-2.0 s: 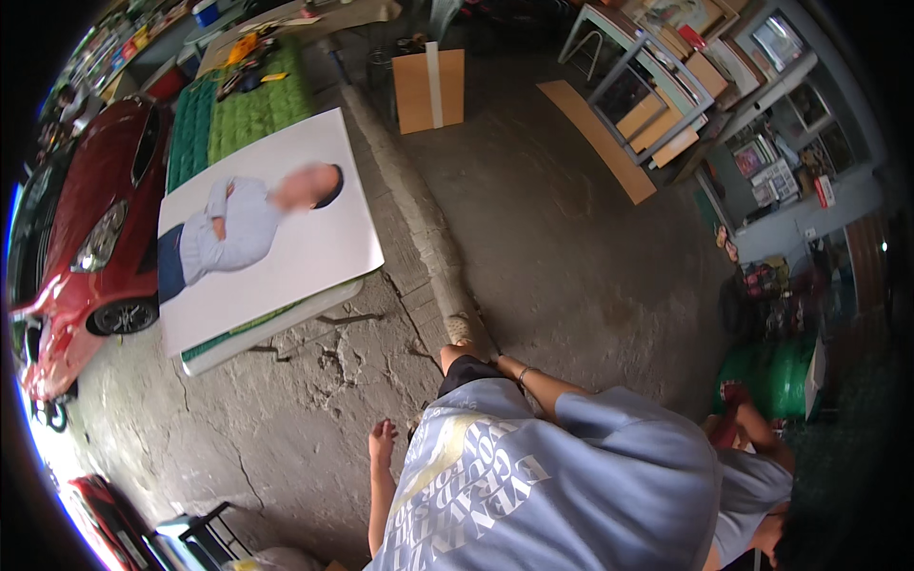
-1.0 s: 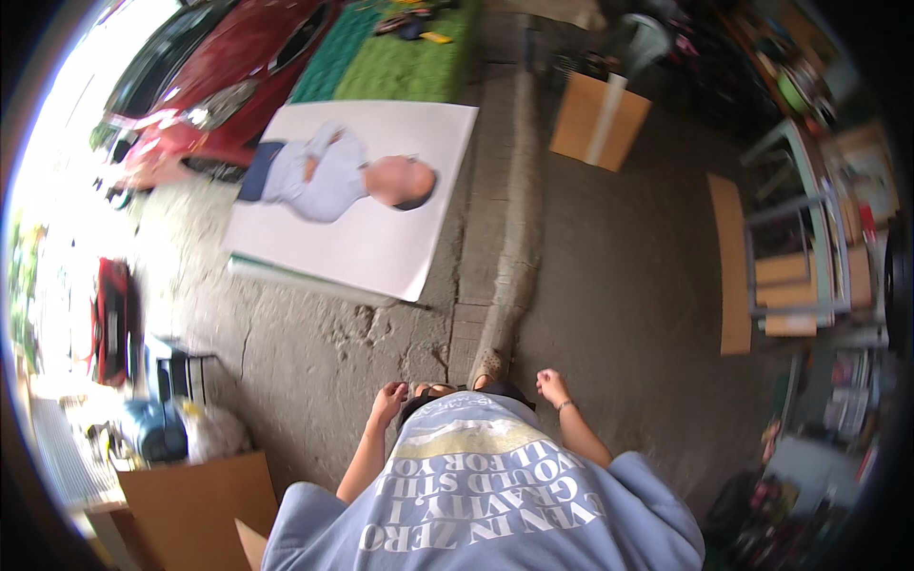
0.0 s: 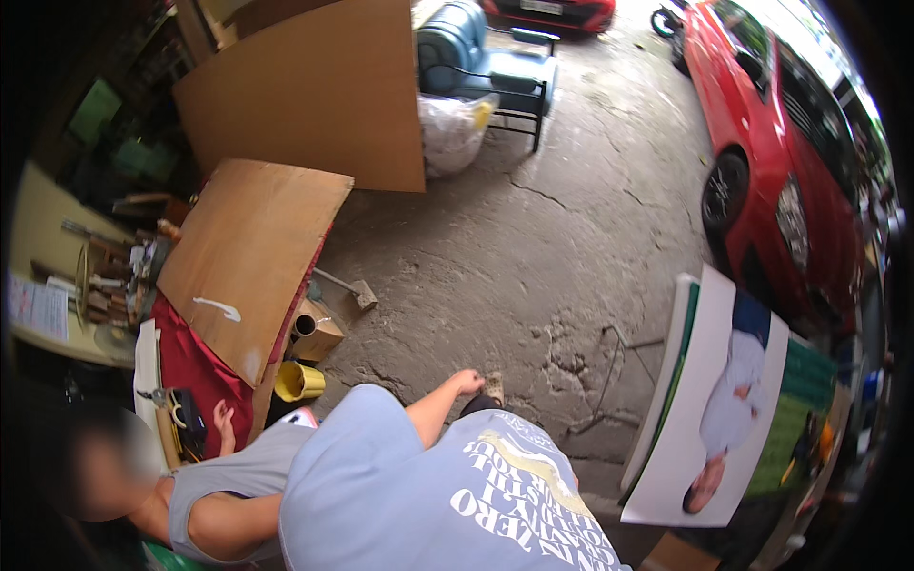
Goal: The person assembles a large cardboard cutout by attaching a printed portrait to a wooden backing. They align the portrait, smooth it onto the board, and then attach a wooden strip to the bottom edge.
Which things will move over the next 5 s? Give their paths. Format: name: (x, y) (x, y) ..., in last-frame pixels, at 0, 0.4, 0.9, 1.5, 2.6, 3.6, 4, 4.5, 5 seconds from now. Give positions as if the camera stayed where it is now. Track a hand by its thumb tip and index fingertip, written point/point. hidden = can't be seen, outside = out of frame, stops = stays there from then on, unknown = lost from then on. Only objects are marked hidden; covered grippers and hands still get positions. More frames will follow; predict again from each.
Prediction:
large light-brown plywood sheet: (314, 100) (314, 100) (314, 100) (314, 100) (329, 80) (319, 66) (325, 60) (333, 48) (328, 76)
bunch of dark-brown wooden sheets: outside outside outside outside outside (334, 1) outside outside outside
left hand: (486, 381)/(479, 380) (478, 284)/(478, 291) (480, 207)/(481, 214) (474, 136)/(474, 143) (382, 8)/(366, 9) (386, 10)/(371, 12) (381, 6)/(370, 14) (383, 2)/(372, 8) (298, 15)/(291, 24)
right hand: (563, 467)/(563, 469) (590, 354)/(588, 360) (526, 158)/(529, 163) (456, 56)/(456, 59) (395, 30)/(392, 24) (340, 9)/(345, 9) (318, 19)/(317, 19) (317, 20)/(307, 23) (317, 24)/(307, 26)

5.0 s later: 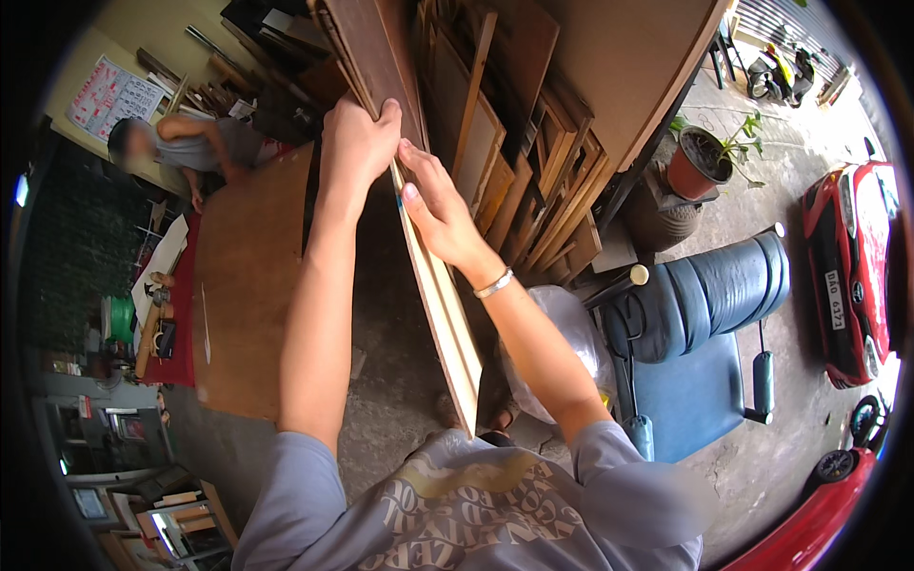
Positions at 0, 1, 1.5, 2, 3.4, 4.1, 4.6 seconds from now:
long wooden strip with black bands: hidden (578, 190) (689, 470) outside outside outside outside
large light-brown plywood sheet: (421, 250) (439, 225) (469, 216) (521, 214) stops
bunch of dark-brown wooden sheets: (374, 69) (378, 63) (406, 44) (578, 226) hidden hidden hidden
left hand: (399, 97)/(378, 104) (408, 99)/(402, 111) (468, 78)/(456, 87) (570, 474)/(576, 456) outside outside outside
right hand: (404, 191)/(403, 152) (607, 223)/(609, 215) outside unknown

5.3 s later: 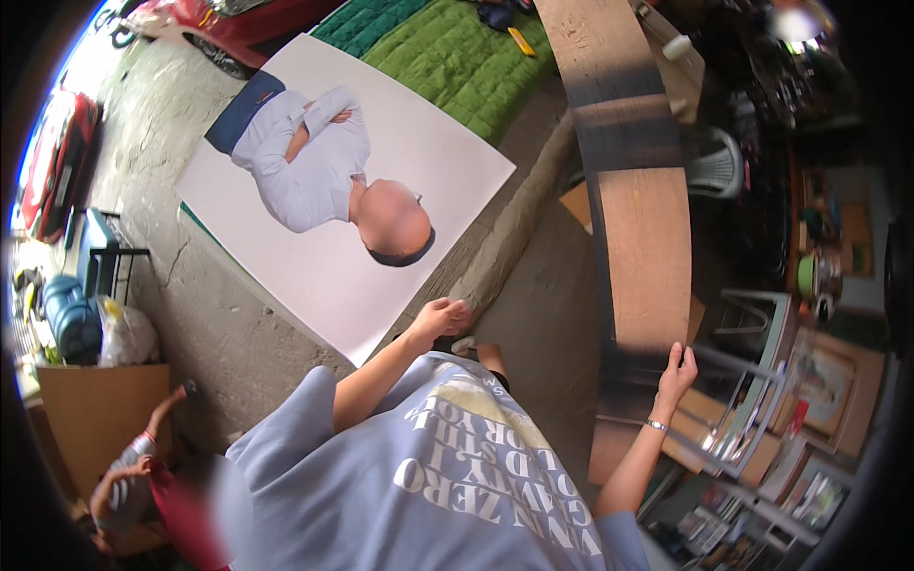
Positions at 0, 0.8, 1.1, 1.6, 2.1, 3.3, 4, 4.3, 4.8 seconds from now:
large portrait print on wooden backing: (336, 186) (336, 186) (336, 186) (332, 178) (335, 172) (94, 154) (201, 50) (167, 9) outside
long wooden strip with black bands: (636, 193) (482, 60) (463, 70) (457, 73) (463, 65) stops
left hand: (462, 300)/(464, 310) (429, 267)/(436, 263) (427, 268)/(435, 263) (431, 272)/(437, 266) (422, 274)/(426, 269) (228, 284)/(226, 273) (281, 183)/(279, 174) (272, 154)/(270, 154) (170, 152)/(174, 153)
right hand: (678, 340)/(674, 354) (506, 66)/(511, 79) (485, 62)/(489, 65) (558, 120)/(562, 138) (468, 98)/(462, 68) unknown

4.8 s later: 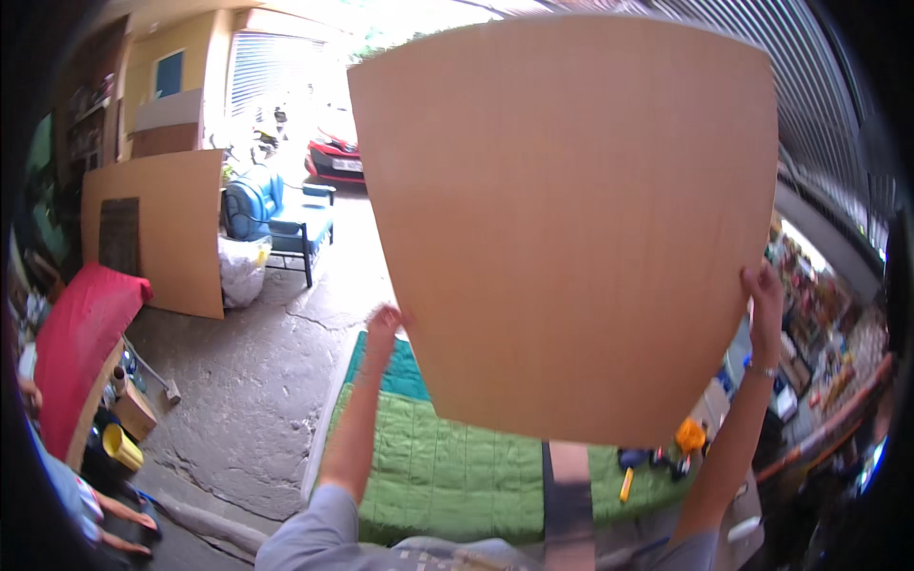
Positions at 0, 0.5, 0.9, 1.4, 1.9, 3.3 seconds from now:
large portrait print on wooden backing: (571, 228) (504, 328) (442, 427) (436, 456) stops
yellow utility knife: (626, 484) (626, 484) (626, 484) (626, 484) (626, 484) (545, 378)
left hand: (399, 314)/(398, 317) (356, 81)/(352, 85) (398, 293)/(389, 290) (411, 348)/(404, 334) (534, 440)/(536, 414) (532, 441)/(530, 417)
right hand: (747, 266)/(746, 264) (604, 430)/(609, 417) (433, 533)/(434, 534) (439, 536)/(432, 545) (618, 506)/(622, 512) (542, 384)/(547, 384)

